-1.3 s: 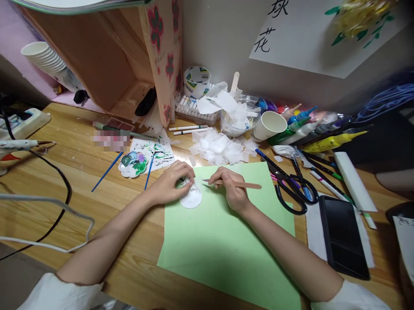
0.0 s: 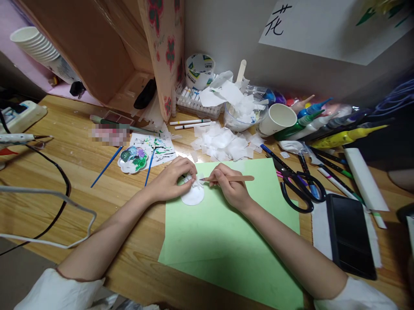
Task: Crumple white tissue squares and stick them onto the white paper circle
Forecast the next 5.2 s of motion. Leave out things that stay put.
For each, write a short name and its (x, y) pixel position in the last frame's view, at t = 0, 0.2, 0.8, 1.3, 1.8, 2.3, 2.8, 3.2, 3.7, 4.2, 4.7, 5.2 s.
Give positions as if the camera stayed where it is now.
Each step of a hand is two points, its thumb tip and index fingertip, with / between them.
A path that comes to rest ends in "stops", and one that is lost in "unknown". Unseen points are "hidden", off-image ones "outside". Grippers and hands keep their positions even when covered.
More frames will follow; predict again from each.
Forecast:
pointed wooden craft stick: (230, 179) (227, 181) (229, 178) (224, 176) (224, 176) (224, 178) (235, 172) (236, 169) (235, 171) (235, 171) (233, 186) (203, 207)
white tissue square: hidden hidden hidden hidden hidden hidden hidden hidden hidden (177, 138) (180, 200) (180, 192)
left hand: (194, 180)/(196, 180) (193, 180)/(196, 180) (194, 180)/(197, 180) (194, 180)/(197, 180) (194, 179)/(197, 179) (192, 173)/(198, 171) (184, 159)/(189, 158) (192, 144)/(188, 145) (181, 137)/(181, 139) (179, 142)/(181, 135) (174, 203)/(179, 187) (174, 184)/(183, 175)
right hand: (214, 171)/(211, 182) (210, 174)/(209, 186) (214, 171)/(210, 183) (207, 171)/(207, 183) (208, 170)/(205, 183) (206, 172)/(205, 185) (229, 159)/(218, 175) (232, 157)/(221, 172) (233, 157)/(221, 172) (232, 157)/(220, 172) (219, 176)/(212, 184) (188, 201)/(186, 206)

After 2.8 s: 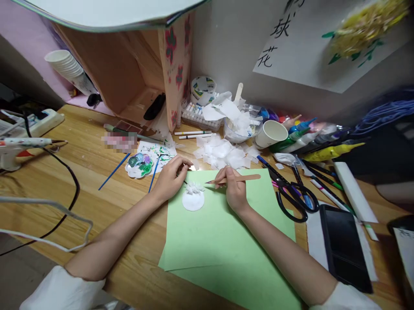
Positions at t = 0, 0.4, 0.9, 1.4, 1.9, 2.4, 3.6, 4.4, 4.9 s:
pointed wooden craft stick: (234, 179) (235, 176) (234, 178) (234, 178) (232, 191) (204, 210) (202, 188) (197, 183) (200, 187)
white tissue square: hidden hidden hidden (182, 146) (184, 199) (187, 194) stops
left hand: (188, 165)/(193, 165) (195, 152)/(191, 153) (186, 146)/(186, 147) (184, 150)/(186, 144) (178, 206)/(182, 191) (178, 188)/(186, 181) (181, 180)/(188, 178) stops
right hand: (229, 167)/(218, 182) (231, 165)/(221, 179) (232, 165)/(221, 179) (231, 165)/(220, 178) (220, 182)/(213, 189) (191, 204)/(189, 209) (189, 182)/(192, 194) stops

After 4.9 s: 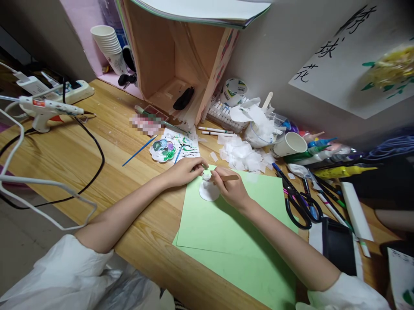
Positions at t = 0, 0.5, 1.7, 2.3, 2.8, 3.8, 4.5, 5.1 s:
pointed wooden craft stick: (224, 178) (222, 173) (268, 191) (269, 191) (271, 191) (276, 205) (245, 192) (244, 186)
white tissue square: hidden hidden hidden hidden (220, 136) (223, 189) (217, 185) (217, 185)
left hand: (202, 170)/(208, 169) (202, 169)/(207, 170) (199, 144)/(197, 142) (221, 133)/(220, 133) (220, 138)/(223, 132) (221, 182)/(219, 185) (203, 177)/(207, 177) (199, 177)/(204, 178)
right hand: (213, 172)/(213, 183) (211, 169)/(212, 180) (266, 180)/(253, 191) (270, 180)/(254, 191) (273, 181)/(254, 191) (275, 193)/(257, 203) (234, 185)/(228, 191) (235, 179)/(228, 188)

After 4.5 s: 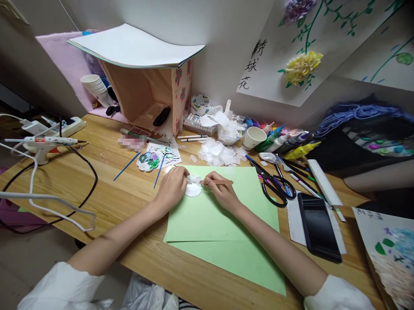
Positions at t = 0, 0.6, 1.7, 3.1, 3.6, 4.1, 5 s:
pointed wooden craft stick: (218, 182) (216, 178) (214, 183) (235, 177) (240, 177) (228, 182) (221, 183)
white tissue square: hidden hidden hidden (200, 141) (211, 165) (203, 188) (199, 183)
left hand: (183, 177)/(188, 177) (181, 178)/(186, 178) (181, 178)/(186, 178) (201, 137)/(200, 139) (213, 165)/(210, 165) (202, 182)/(203, 183) (183, 167)/(184, 172)
right hand: (207, 178)/(206, 185) (208, 173)/(205, 182) (205, 177)/(204, 186) (232, 169)/(224, 179) (235, 168)/(227, 178) (220, 177)/(216, 187) (210, 180)/(209, 187)

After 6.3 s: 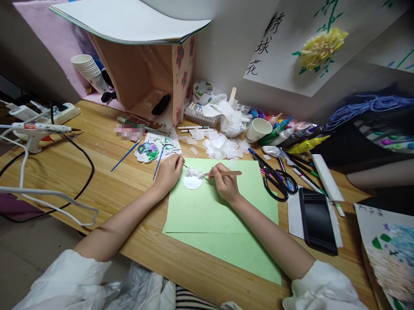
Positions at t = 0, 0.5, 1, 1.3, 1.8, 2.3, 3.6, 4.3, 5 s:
pointed wooden craft stick: (223, 174) (218, 174) (212, 177) (234, 168) (236, 166) (234, 171) (215, 171) (211, 175) (212, 173)
white tissue square: hidden hidden hidden hidden (211, 137) (196, 181) (193, 177) stops
left hand: (182, 159)/(184, 163) (182, 159)/(184, 163) (182, 159)/(184, 164) (202, 149)/(202, 147) (213, 136)/(212, 137) (193, 181)/(192, 181) (181, 167)/(181, 171) stops
right hand: (213, 168)/(210, 178) (208, 170)/(207, 179) (205, 174)/(206, 182) (227, 161)/(220, 171) (230, 159)/(223, 168) (228, 163)/(220, 173) (204, 168)/(202, 177) (200, 172)/(200, 179) (201, 170)/(200, 178)

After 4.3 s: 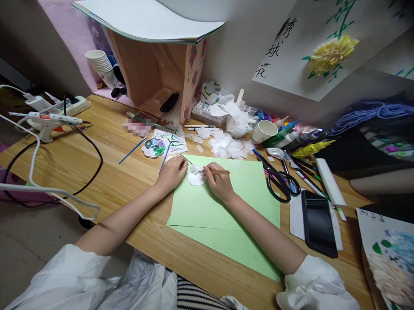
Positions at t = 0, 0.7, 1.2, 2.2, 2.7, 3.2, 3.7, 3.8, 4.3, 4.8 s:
pointed wooden craft stick: (216, 172) (217, 170) (215, 168) (217, 168) (233, 164) stops
left hand: (187, 163)/(187, 167) (187, 163)/(187, 167) (187, 163)/(186, 167) (187, 164)/(187, 167) (197, 138)/(193, 137) (195, 132)/(194, 133) (196, 132)/(196, 132) (195, 132)/(195, 133) (198, 127)/(197, 128) (203, 128)/(201, 120)
right hand: (205, 168)/(205, 176) (207, 166)/(205, 174) (205, 165)/(204, 173) (208, 165)/(205, 173) (227, 157)/(219, 165) stops

